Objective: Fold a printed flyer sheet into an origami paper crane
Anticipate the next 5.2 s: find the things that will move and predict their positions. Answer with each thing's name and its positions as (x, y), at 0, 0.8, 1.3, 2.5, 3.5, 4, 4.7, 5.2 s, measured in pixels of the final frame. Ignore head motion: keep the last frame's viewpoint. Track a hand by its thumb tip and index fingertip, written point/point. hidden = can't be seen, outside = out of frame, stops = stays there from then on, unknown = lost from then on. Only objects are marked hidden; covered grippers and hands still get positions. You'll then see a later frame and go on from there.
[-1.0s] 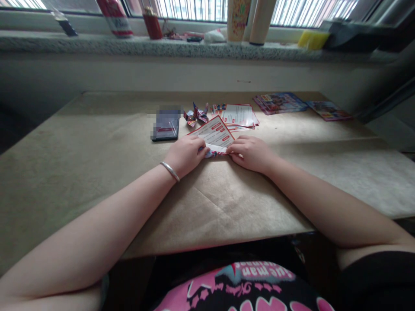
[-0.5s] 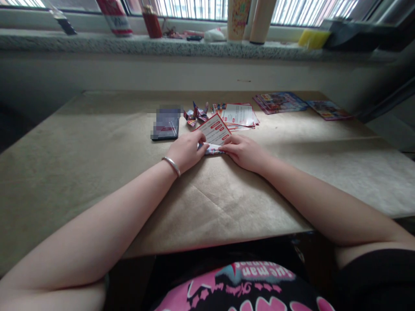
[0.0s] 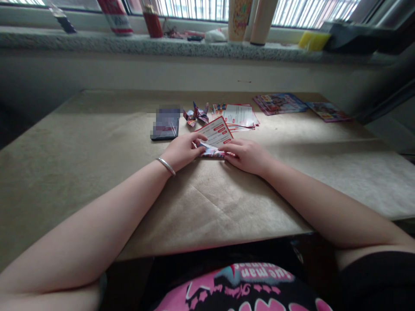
left hand: (204, 149)/(206, 142) (207, 153)/(211, 150) (206, 151)/(212, 147) (206, 150)/(207, 147) (212, 152)/(209, 149) (213, 156)/(215, 148) (215, 160)/(214, 148) (216, 162)/(221, 149)
right hand: (226, 156)/(218, 152) (227, 155)/(220, 154) (230, 153)/(228, 154) (230, 154)/(229, 154) (233, 153)/(225, 152) (233, 154)/(225, 153) (234, 153)/(227, 154) (237, 153)/(228, 154)

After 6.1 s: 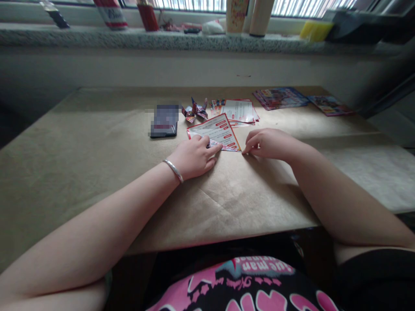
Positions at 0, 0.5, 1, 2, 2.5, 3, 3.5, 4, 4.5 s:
left hand: (216, 158)/(221, 146) (216, 160)/(220, 146) (216, 162)/(223, 149) (195, 150)/(192, 154) (206, 153)/(206, 146) (216, 148)/(207, 152) (221, 149)/(216, 152) (208, 142)/(204, 145) (209, 142)/(205, 143)
right hand: (252, 150)/(243, 155) (237, 150)/(228, 152) (234, 150)/(227, 152) (237, 152)/(229, 154) (237, 150)/(237, 152) (231, 149)/(229, 150) (228, 151)/(227, 153) (241, 149)/(239, 149) (236, 144)/(238, 144)

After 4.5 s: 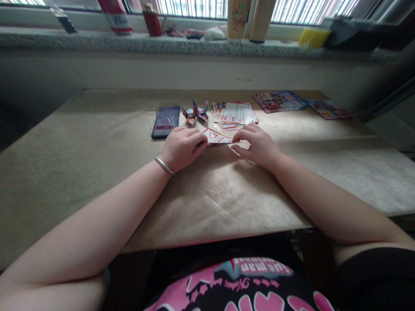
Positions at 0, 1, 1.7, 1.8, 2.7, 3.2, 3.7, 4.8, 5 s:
red-bordered printed flyer sheet: (218, 137) (221, 137) (222, 139) (222, 140) (218, 148) (220, 147) (219, 144) (223, 143) (223, 142)
left hand: (207, 143)/(204, 144) (212, 148)/(207, 150) (212, 153)/(214, 152) (211, 151)/(213, 152) (201, 145)/(205, 144) (217, 160)/(218, 147) (211, 152)/(214, 149) (213, 156)/(218, 152) (212, 154)/(216, 152)
right hand: (234, 145)/(236, 145) (235, 148)/(234, 151) (232, 155)/(232, 156) (232, 153)/(232, 154) (235, 146)/(231, 146) (234, 145)/(231, 149) (233, 147)/(230, 151) (230, 159)/(228, 158) (230, 159)/(229, 159)

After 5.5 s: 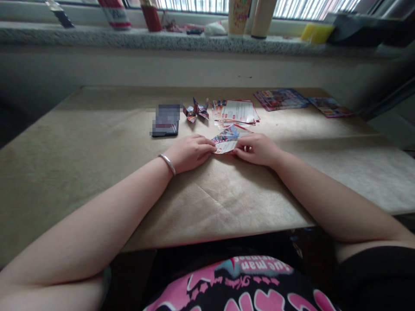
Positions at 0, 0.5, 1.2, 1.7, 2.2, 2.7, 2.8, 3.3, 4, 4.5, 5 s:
left hand: (211, 153)/(216, 152) (210, 153)/(220, 145) (213, 155)/(221, 152) (213, 155)/(220, 153) (213, 153)/(216, 151) (216, 160)/(222, 144) (216, 159)/(222, 144) (214, 158)/(218, 148) (213, 155)/(215, 148) (211, 155)/(214, 148) (208, 151)/(209, 150)
right hand: (235, 152)/(238, 156) (236, 143)/(240, 147) (235, 138)/(237, 138) (229, 145)/(235, 146) (230, 142)/(234, 144) (228, 142)/(233, 143) (226, 143)/(232, 144) (231, 143)/(235, 145) stops

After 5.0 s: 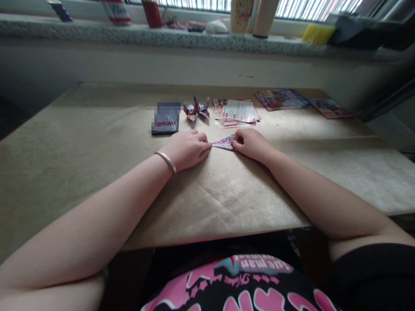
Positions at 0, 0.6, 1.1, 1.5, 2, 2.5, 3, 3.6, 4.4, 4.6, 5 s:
red-bordered printed flyer sheet: (226, 143) (225, 143) (224, 141) (226, 140) (227, 140) (229, 139) (227, 136) (227, 135) (236, 134) stops
left hand: (209, 150)/(209, 149) (202, 145)/(201, 149) (215, 155)/(219, 146) (215, 156)/(217, 145) (219, 158)/(220, 146) (219, 159)/(220, 146) (219, 157)/(220, 147) stops
right hand: (232, 142)/(236, 145) (232, 142)/(235, 145) (230, 139)/(233, 142) (231, 140)/(236, 144) (231, 139)/(235, 142) (236, 137)/(239, 138) (226, 146)/(222, 147) (236, 145)/(230, 148) (254, 147)/(249, 149) (257, 147)/(252, 149) (253, 141)/(248, 141)

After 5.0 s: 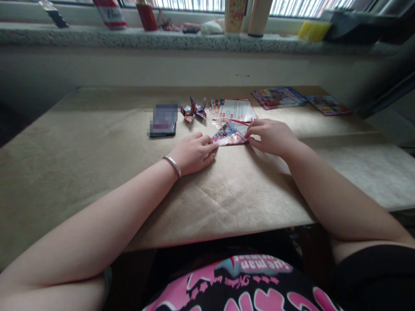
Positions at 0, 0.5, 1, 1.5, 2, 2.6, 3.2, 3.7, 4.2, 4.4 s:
red-bordered printed flyer sheet: (231, 134) (224, 133) (222, 135) (222, 136) (221, 136) (222, 132) (221, 136) (225, 136) stops
left hand: (215, 155)/(217, 148) (220, 154)/(224, 148) (211, 155)/(212, 156) (203, 155)/(206, 158) (201, 153)/(207, 155) (206, 154)/(211, 154) (203, 155)/(205, 159) stops
right hand: (249, 140)/(245, 140) (228, 147)/(223, 148) (227, 148)/(226, 149) (227, 147)/(226, 149) (226, 149)/(222, 148) (223, 153)/(212, 151) (235, 148)/(224, 150) (244, 143)/(237, 147) (250, 139)/(246, 144) (252, 138)/(249, 143)

